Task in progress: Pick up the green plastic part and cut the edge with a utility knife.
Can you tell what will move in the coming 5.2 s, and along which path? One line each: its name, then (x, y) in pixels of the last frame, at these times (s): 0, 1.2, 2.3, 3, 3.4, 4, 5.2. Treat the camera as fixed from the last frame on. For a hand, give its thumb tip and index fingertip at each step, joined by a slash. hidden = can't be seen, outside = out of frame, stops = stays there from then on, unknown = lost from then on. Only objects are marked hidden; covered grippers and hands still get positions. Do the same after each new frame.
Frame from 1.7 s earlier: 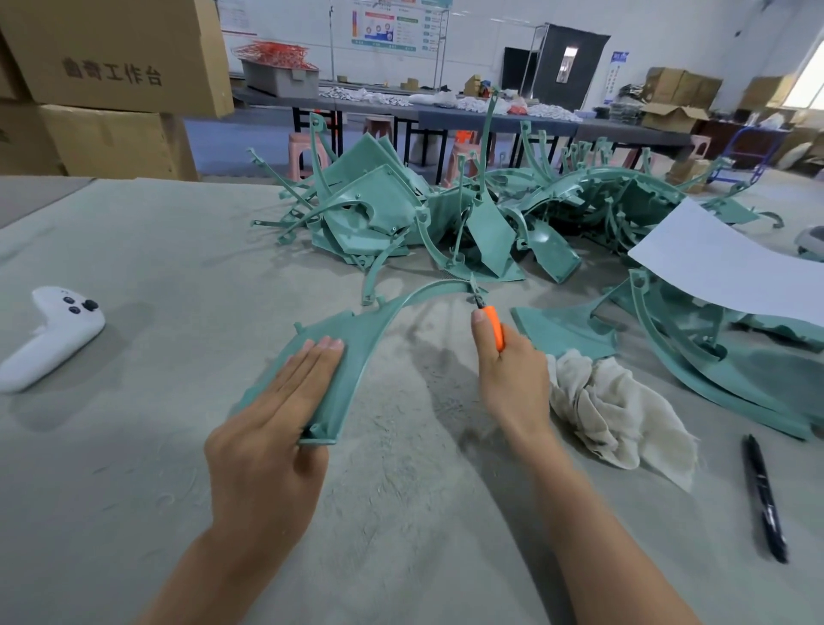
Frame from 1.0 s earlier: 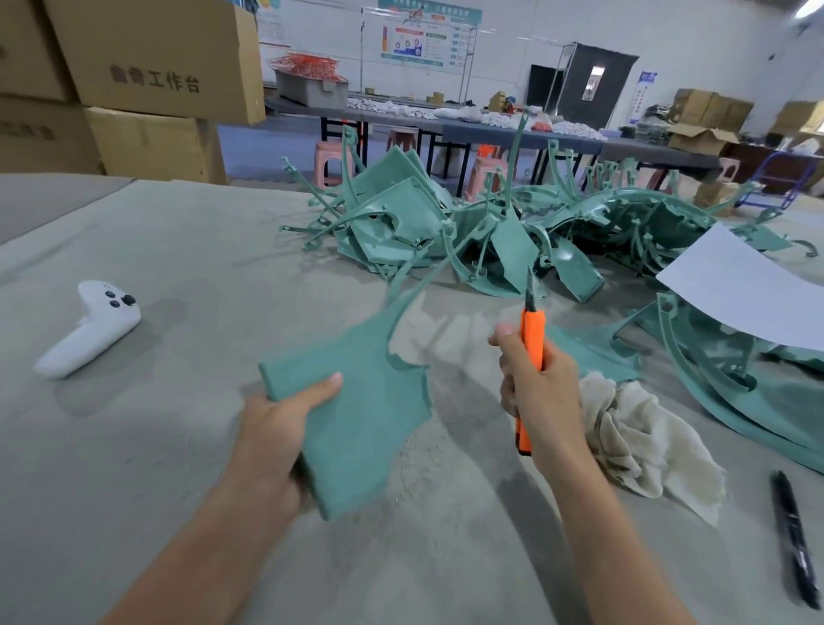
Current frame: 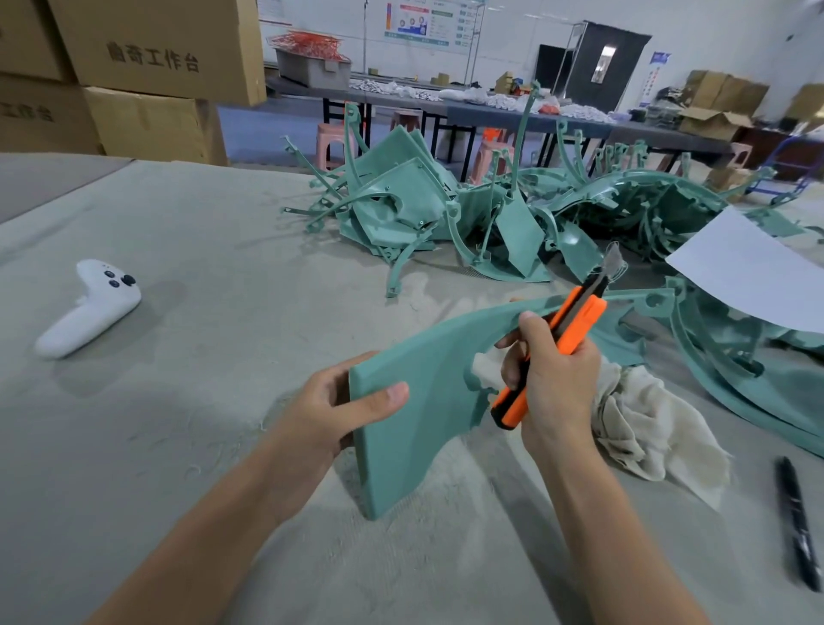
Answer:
green plastic part with long curved arm: (427, 393) (391, 382) (400, 398) (394, 392) (378, 387) (420, 410) (383, 349)
orange utility knife: (559, 343) (503, 357) (587, 336) (563, 333) (561, 335) (660, 337) (486, 333)
left hand: (407, 395)/(423, 372) (388, 397)/(389, 367) (396, 414)/(407, 391) (400, 423)/(400, 390) (378, 402)/(385, 381) (276, 300)/(398, 382) (355, 362)/(406, 390)
right hand: (521, 314)/(509, 346) (475, 350)/(507, 382) (552, 310)/(583, 342) (558, 303)/(538, 351) (523, 308)/(515, 331) (631, 286)/(621, 285) (456, 334)/(455, 344)

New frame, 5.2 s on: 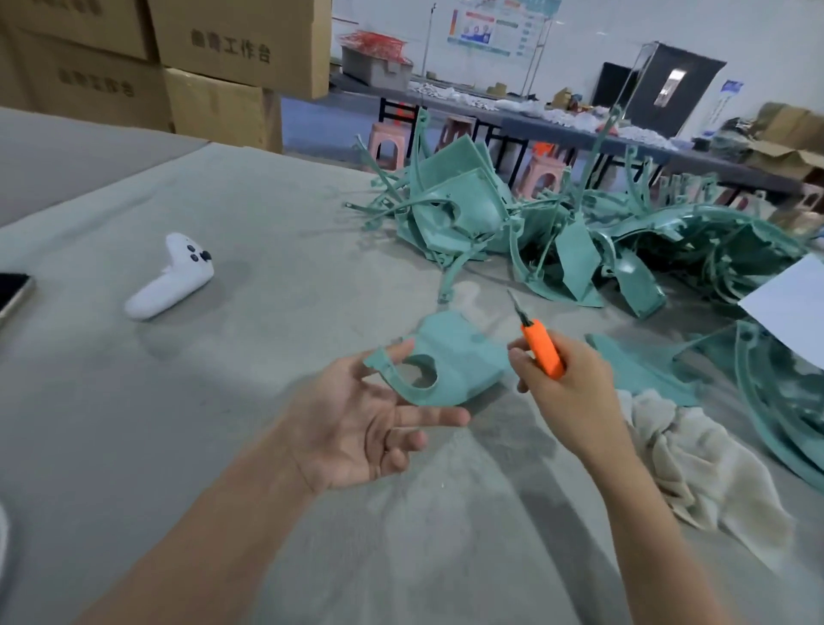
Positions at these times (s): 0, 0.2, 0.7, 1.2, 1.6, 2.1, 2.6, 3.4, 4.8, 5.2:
green plastic part with long curved arm: (451, 356) (454, 357) (498, 298) (584, 286) (508, 269) (504, 250) (497, 254) (493, 271) (494, 313) (490, 308)
orange utility knife: (546, 353) (561, 370) (545, 388) (582, 379) (522, 380) (468, 403) (472, 402) (493, 395) (482, 415) (480, 418)
left hand: (425, 365)/(465, 399) (427, 442)/(452, 416) (462, 468)/(494, 413) (453, 399)/(455, 437) (415, 371)/(419, 406) (408, 365)/(416, 391) (409, 370)/(420, 393) (409, 379)/(419, 404) (414, 389)/(407, 422) (414, 387)/(407, 419)
right hand: (514, 350)/(512, 359) (537, 363)/(541, 385) (495, 353)/(506, 389) (551, 341)/(543, 380) (509, 359)/(501, 392) (446, 388)/(450, 402) (452, 391)/(452, 389) (467, 383)/(469, 372) (457, 400)/(459, 413) (454, 402)/(457, 417)

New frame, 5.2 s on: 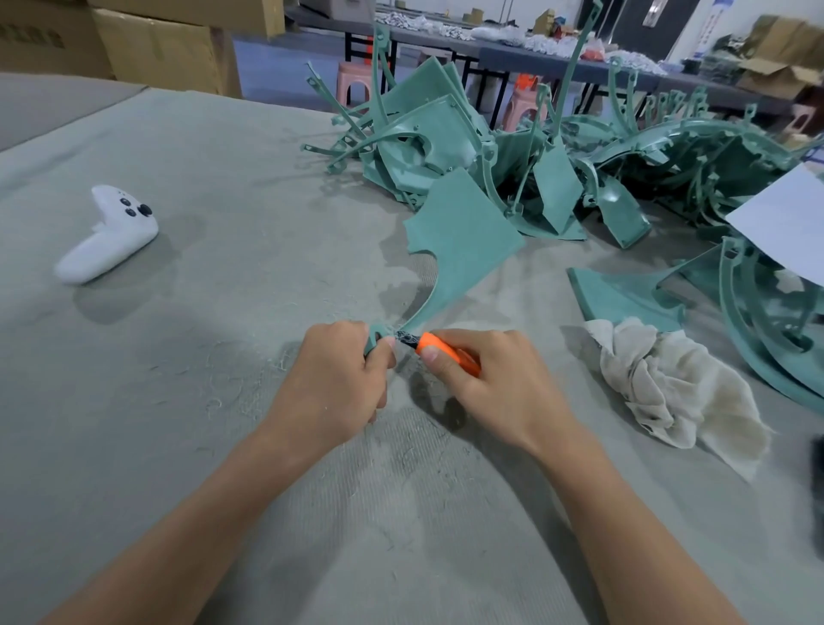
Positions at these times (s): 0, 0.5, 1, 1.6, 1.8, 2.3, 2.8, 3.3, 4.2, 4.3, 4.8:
green plastic part with long curved arm: (461, 240) (472, 238) (470, 230) (492, 232) (482, 241) (494, 233) (498, 227) (515, 236) (531, 258) (538, 257) (569, 216)
orange utility knife: (456, 358) (480, 343) (485, 335) (490, 333) (503, 331) (511, 327) (497, 329) (500, 330) (520, 328) (508, 332) (534, 303)
left hand: (385, 332)/(380, 366) (392, 334)/(393, 368) (390, 330)/(394, 363) (390, 332)/(394, 366) (398, 339)/(399, 376) (396, 338)/(397, 375) (397, 334)/(392, 369) (397, 333)/(381, 366) (403, 343)/(383, 375) (401, 340)/(381, 370) (418, 342)/(398, 368)
right hand: (427, 343)/(433, 360) (451, 326)/(458, 334) (456, 319)/(466, 335) (462, 317)/(463, 319) (474, 313)/(477, 312) (480, 311)/(484, 305) (468, 313)/(472, 308) (470, 315)/(476, 321) (489, 310)/(503, 320) (477, 315)/(487, 325) (469, 299)/(503, 326)

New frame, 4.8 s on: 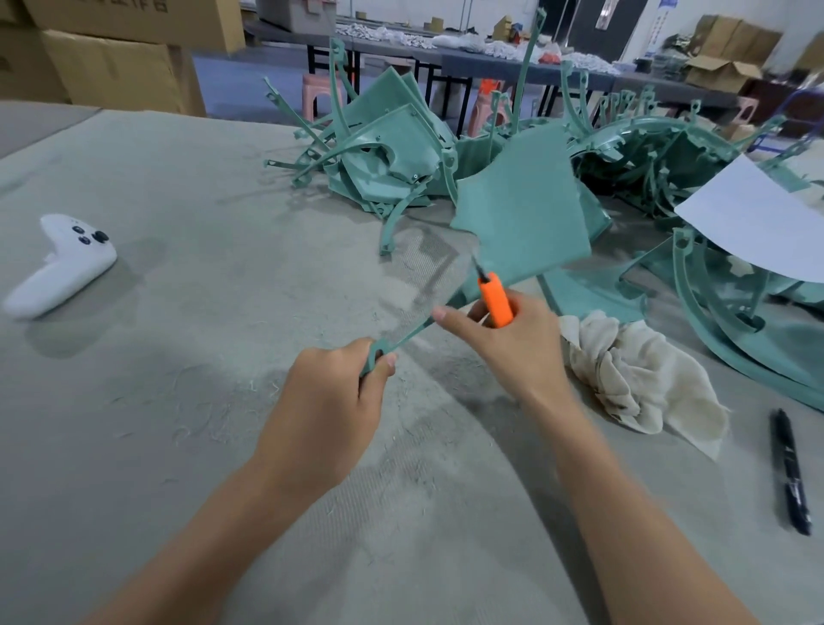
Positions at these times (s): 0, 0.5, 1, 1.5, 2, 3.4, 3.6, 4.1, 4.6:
green plastic part with long curved arm: (521, 219) (570, 238) (567, 246) (532, 223) (368, 270) (405, 375) (403, 374) (402, 408) (408, 403)
orange utility knife: (497, 304) (547, 286) (654, 292) (584, 317) (468, 343) (504, 325) (499, 327) (484, 328) (483, 321)
left hand: (386, 351)/(368, 379) (403, 362)/(382, 393) (391, 348)/(372, 380) (372, 312)/(323, 268) (340, 299)/(362, 277) (376, 333)/(394, 333) (375, 329)/(393, 331) (334, 299)/(344, 295) (232, 323)/(226, 284)
right hand: (434, 305)/(470, 329) (511, 267)/(509, 309) (607, 253)/(667, 252) (549, 266)/(581, 287) (418, 298)/(447, 322) (440, 306)/(447, 302) (440, 311)/(446, 317) (421, 337)/(428, 344) (422, 334)/(429, 340)

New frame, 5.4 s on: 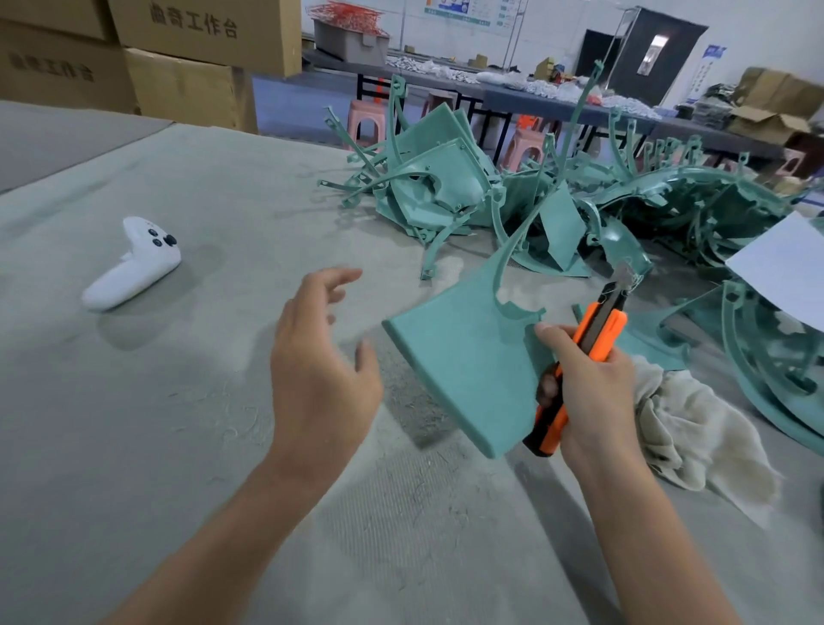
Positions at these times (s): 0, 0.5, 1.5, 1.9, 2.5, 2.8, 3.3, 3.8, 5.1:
green plastic part with long curved arm: (476, 345) (446, 327) (416, 308) (441, 320) (443, 320) (452, 337) (460, 352) (440, 326) (436, 328)
orange utility knife: (583, 358) (563, 353) (509, 358) (539, 344) (568, 351) (587, 349) (614, 343) (583, 356) (540, 368)
left hand: (370, 339)/(360, 277) (391, 374)/(425, 320) (357, 352)/(384, 295) (371, 370)/(408, 309) (382, 363)/(414, 303) (384, 370)/(427, 314) (398, 384)/(442, 330) (375, 358)/(417, 311) (414, 344)/(451, 321)
right hand: (535, 321)/(540, 335) (562, 294)/(501, 313) (496, 346)/(484, 383) (508, 321)/(528, 365) (532, 318)/(514, 316) (526, 317)/(530, 308) (564, 302)/(562, 322) (527, 324)/(526, 313) (488, 341)/(501, 374)

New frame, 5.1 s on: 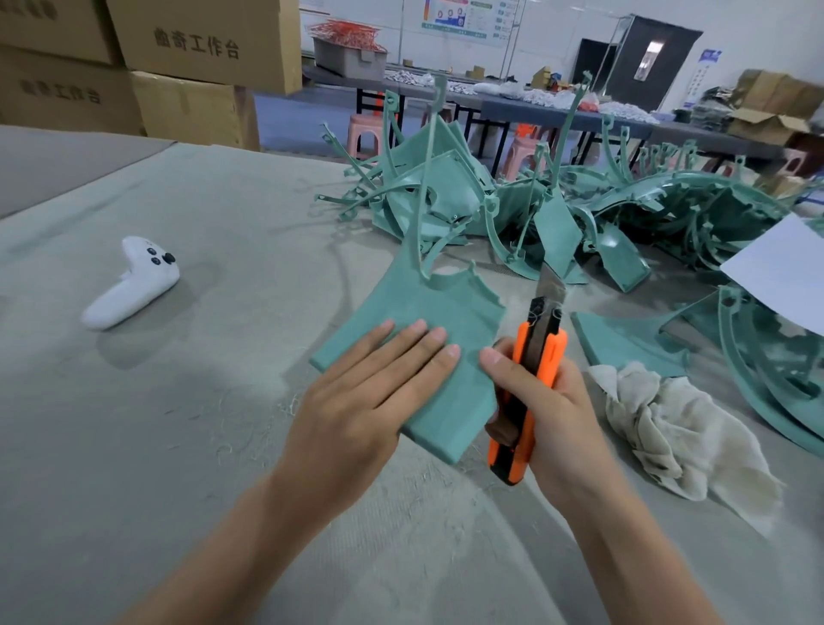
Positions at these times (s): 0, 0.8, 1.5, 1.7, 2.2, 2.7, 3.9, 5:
green plastic part with long curved arm: (425, 341) (380, 323) (406, 323) (388, 318) (409, 333) (376, 318) (393, 335) (444, 362)
orange utility knife: (529, 380) (431, 387) (502, 348) (462, 384) (486, 360) (473, 386) (510, 387) (565, 372)
left hand: (403, 358)/(440, 334) (367, 352)/(375, 334) (389, 354)/(387, 315) (369, 356)/(376, 318) (382, 371)/(399, 317) (347, 377)/(382, 309) (368, 354)/(412, 325) (443, 389)/(466, 367)
right hand: (477, 354)/(490, 387) (410, 389)/(406, 382) (486, 333)/(477, 360) (444, 371)/(435, 384) (468, 345)/(461, 370) (459, 367)/(451, 386) (447, 386)/(473, 390) (514, 316)/(512, 330)

